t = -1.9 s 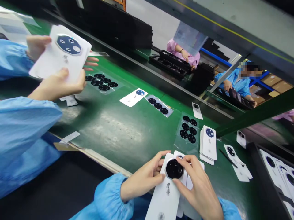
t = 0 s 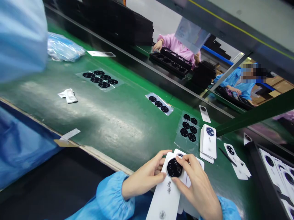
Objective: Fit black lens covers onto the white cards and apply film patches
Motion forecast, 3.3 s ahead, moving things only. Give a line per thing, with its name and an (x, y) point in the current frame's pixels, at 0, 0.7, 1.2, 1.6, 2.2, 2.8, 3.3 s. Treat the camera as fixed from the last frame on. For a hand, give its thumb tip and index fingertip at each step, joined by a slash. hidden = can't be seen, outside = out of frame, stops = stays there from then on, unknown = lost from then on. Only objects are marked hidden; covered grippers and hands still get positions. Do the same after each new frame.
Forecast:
white card with camera cutout: (168, 189) (164, 187) (160, 185) (160, 184) (160, 185) (161, 186) (163, 189)
black round lens cover: (175, 168) (172, 167) (169, 164) (168, 163) (169, 164) (170, 165) (171, 171)
left hand: (171, 177)/(174, 154) (168, 162)/(171, 151) (164, 157)/(167, 148) (163, 156)/(166, 147) (171, 164)/(168, 149) (172, 171)/(170, 149) (176, 158)/(169, 163)
right hand: (177, 176)/(175, 161) (175, 175)/(172, 157) (175, 176)/(174, 157) (182, 175)/(176, 160) (180, 165)/(177, 165) (175, 168)/(176, 159) (176, 161)/(182, 171)

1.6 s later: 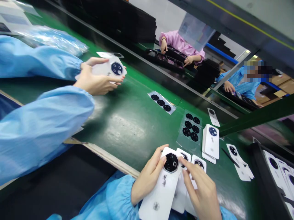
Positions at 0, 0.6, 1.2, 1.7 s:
white card with camera cutout: (163, 183) (163, 184) (163, 185) (165, 188)
black round lens cover: (171, 163) (172, 163) (173, 165) (173, 171)
left hand: (166, 156)/(169, 146) (174, 164)/(171, 149) (174, 171)/(172, 148) (179, 157)/(171, 162)
right hand: (184, 175)/(179, 160) (182, 164)/(179, 165) (178, 168)/(178, 158) (179, 161)/(184, 171)

